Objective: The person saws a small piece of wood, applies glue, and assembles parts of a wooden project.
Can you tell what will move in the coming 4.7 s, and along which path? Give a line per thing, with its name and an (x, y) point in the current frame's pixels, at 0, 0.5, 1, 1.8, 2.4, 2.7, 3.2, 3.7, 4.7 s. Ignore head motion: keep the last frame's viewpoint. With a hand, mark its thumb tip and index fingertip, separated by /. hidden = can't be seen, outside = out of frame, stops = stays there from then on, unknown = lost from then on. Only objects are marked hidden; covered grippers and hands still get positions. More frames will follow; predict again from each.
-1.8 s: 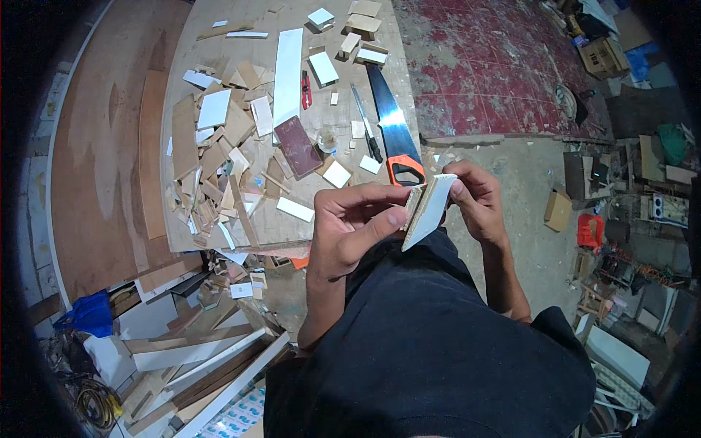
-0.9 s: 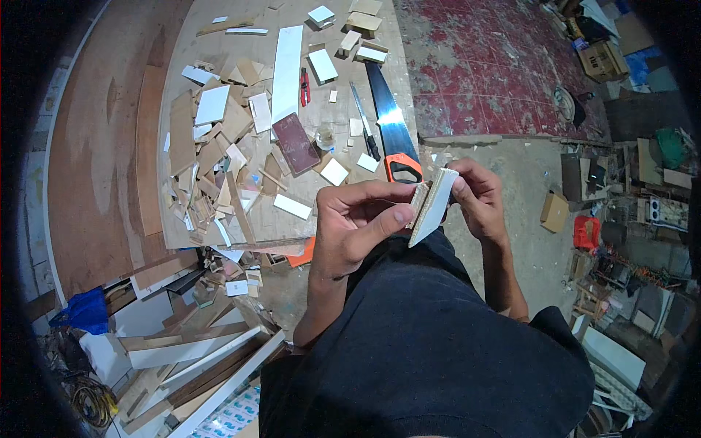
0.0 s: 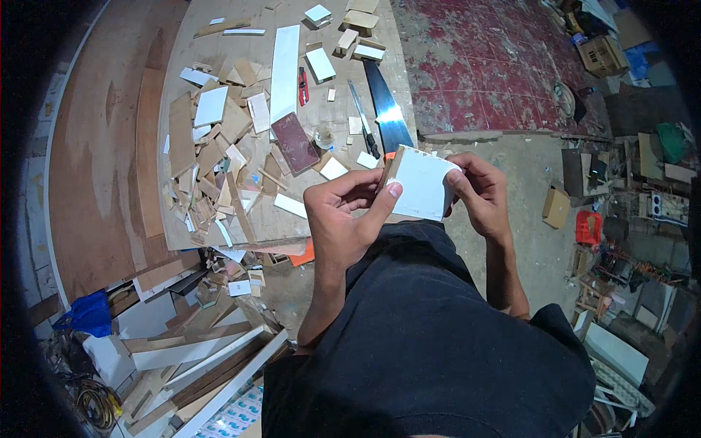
white-faced wooden panel with attached block: (419, 184) (419, 184) (420, 185) (409, 176) (407, 199) (389, 192) (381, 197) (378, 193) (363, 180)
left hand: (394, 186)/(388, 171) (394, 184)/(388, 171) (390, 184)/(386, 173) (368, 198)/(353, 153) (386, 206)/(379, 173) (362, 187)/(357, 171) (359, 204)/(342, 185) (349, 194)/(335, 181) (364, 204)/(356, 174)
right hand: (450, 172)/(440, 168) (450, 172)/(440, 169) (451, 172)/(438, 167) (441, 165)/(436, 181) (438, 185)/(413, 217) (429, 188)/(413, 188) (407, 196)/(400, 191) (402, 198)/(398, 186) (392, 197)/(389, 185)

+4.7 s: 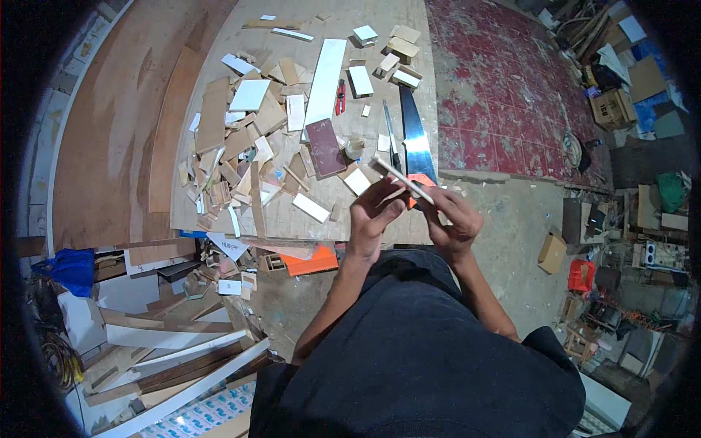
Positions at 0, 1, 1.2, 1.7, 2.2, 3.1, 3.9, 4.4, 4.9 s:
white-faced wooden panel with attached block: (403, 182) (410, 210) (403, 214) (379, 215) (391, 210) (417, 216) (406, 222) (414, 228) (381, 212)
plywood strip with one white face: (311, 208) (311, 208) (311, 208) (311, 208) (316, 205) (329, 206) stops
small bare wood block: (336, 211) (336, 211) (336, 211) (336, 211) (336, 211) (342, 218) (382, 221) (321, 198) (328, 191)
left hand: (401, 202)/(394, 177) (415, 246)/(405, 204) (391, 264)/(373, 234) (342, 237)/(333, 228) (338, 215)/(332, 211) (338, 226)/(341, 214) (376, 241)/(377, 223) (327, 210)/(315, 198) (326, 228)/(323, 211)
right hand: (426, 201)/(428, 188) (413, 245)/(405, 193) (402, 236)/(404, 200) (386, 228)/(384, 202) (385, 225)/(398, 199) (415, 215)/(413, 208) (412, 221)/(397, 217) (406, 239)/(417, 225) (383, 226)/(393, 203)

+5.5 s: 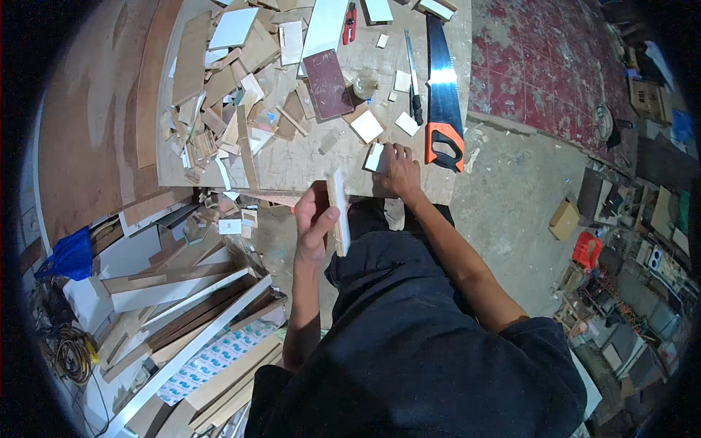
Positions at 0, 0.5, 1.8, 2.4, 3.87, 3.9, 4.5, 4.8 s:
white-faced wooden panel with attached block: (379, 159) (379, 160) (435, 273) (467, 288) (498, 327) (498, 329) (505, 312) (414, 165)
plywood strip with one white face: (338, 212) (311, 207) (304, 284) (352, 421) (389, 377) (390, 377) (375, 389) (230, 389)
left hand: (337, 209)/(338, 183) (332, 198)/(325, 184) (366, 222)/(353, 130) (368, 328)/(317, 221) (386, 371)/(365, 382) (387, 370)/(366, 382) (376, 360)/(333, 314) (297, 214)/(280, 151)
right hand: (383, 177)/(391, 145) (386, 180)/(391, 145) (435, 280)/(449, 192) (451, 285)/(474, 197) (466, 264)/(511, 263) (466, 263)/(511, 262) (470, 263)/(521, 232) (415, 181)/(425, 141)

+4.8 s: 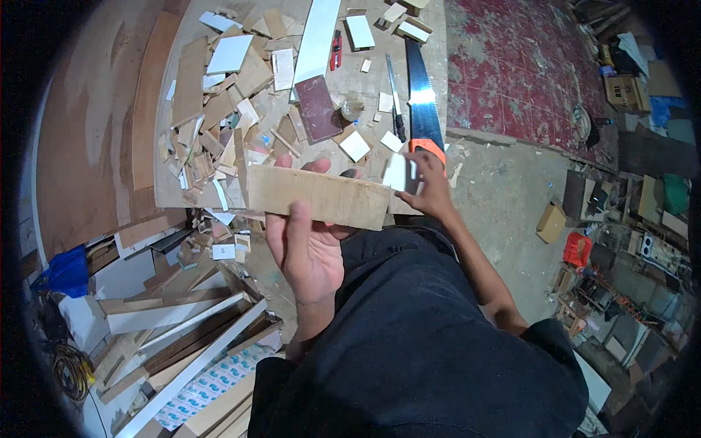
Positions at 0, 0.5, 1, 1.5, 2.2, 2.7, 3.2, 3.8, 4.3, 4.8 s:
white-faced wooden panel with attached block: (400, 173) (355, 171) stops
plywood strip with one white face: (318, 197) (299, 227) (291, 240) (281, 249) (290, 228) (324, 222) (332, 227) (378, 215) (375, 198) (378, 203)
thin hacksaw blade: (393, 92) (393, 92) (393, 92) (393, 92) (393, 92) (389, 87) (405, 87) (442, 180) (423, 189) (419, 191)
black pen: (401, 127) (401, 127) (401, 127) (401, 127) (401, 127) hidden hidden (453, 198) (439, 216) (442, 219)
left hand: (306, 207)/(287, 160) (333, 234)/(259, 194) (325, 242)/(247, 212) (315, 250)/(240, 221) (307, 229)/(271, 212) (347, 218)/(304, 207) (360, 217)/(307, 208) (396, 207)/(382, 204) (392, 202)/(362, 211) (391, 204)/(360, 208)
right hand: (401, 192)/(408, 154) (365, 184)/(359, 155) (359, 187)/(355, 159) (356, 188)/(355, 159) (412, 142)/(419, 141) (392, 124)/(399, 123) (405, 112)/(413, 111) (454, 207)/(450, 215) (439, 228)/(440, 228) (434, 229)/(436, 233)

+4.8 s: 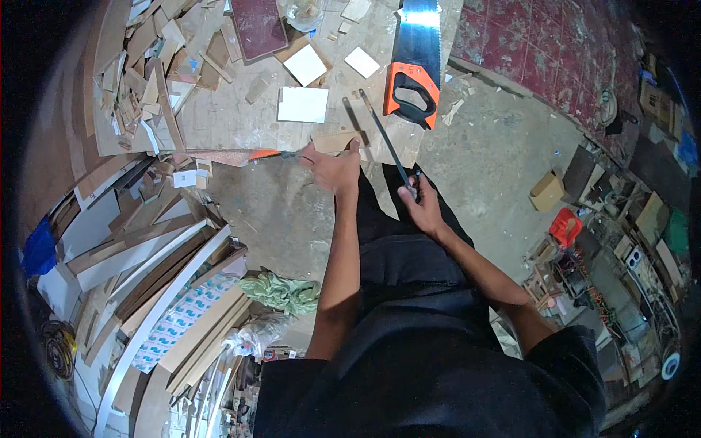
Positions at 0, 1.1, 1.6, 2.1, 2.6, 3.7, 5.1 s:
thin hacksaw blade: (387, 142) (361, 142) (361, 141) (363, 141) (363, 142) (371, 147) (383, 149)
black pen: (416, 182) (372, 178) (371, 177) (372, 177) (369, 177) (373, 178) (428, 153)
left hand: (355, 144)/(312, 146) (353, 142)/(316, 145) (357, 140)/(315, 146) (360, 140)/(315, 146) (358, 141)/(316, 145) (362, 149)/(362, 131) (360, 150)/(358, 131)
right hand: (406, 185)/(409, 191) (366, 182)/(363, 192) (365, 182)/(360, 191) (366, 181)/(362, 191) (363, 179)/(358, 189) (362, 180)/(356, 186) (394, 152)/(393, 153)

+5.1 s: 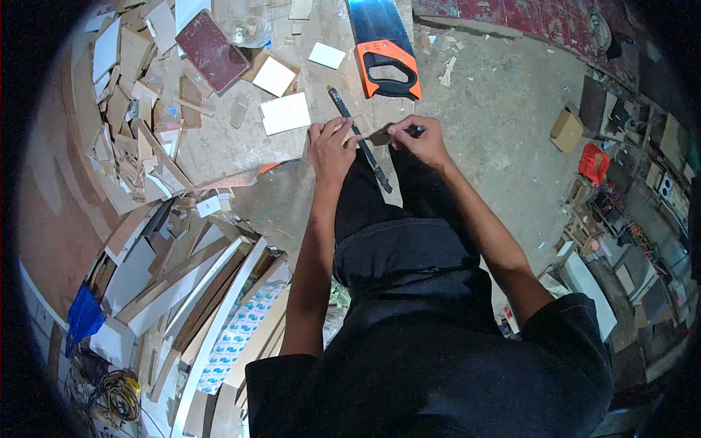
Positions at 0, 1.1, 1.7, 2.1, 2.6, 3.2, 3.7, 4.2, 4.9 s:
thin hacksaw blade: (360, 140) (359, 138) (358, 137) (359, 138) (358, 137) (357, 137) (358, 135) (358, 138) (356, 113)
black pen: (411, 129) (384, 128) (376, 130) (376, 130) (388, 150) (375, 132) (377, 130) (394, 100) (298, 8)
left hand: (358, 139)/(350, 121) (358, 139)/(350, 120) (355, 140)/(350, 121) (355, 139)/(350, 120) (358, 140)/(350, 121) (355, 140)/(350, 120) (357, 139)/(350, 120) (358, 138)/(349, 121) (354, 119)/(350, 116)
right hand: (390, 131)/(390, 133) (371, 126)/(375, 126) (363, 126)/(366, 125) (363, 126)/(367, 126) (376, 147)/(382, 148) (363, 127)/(367, 128) (365, 128)/(370, 130) (384, 103)/(387, 101) (361, 76)/(367, 69)

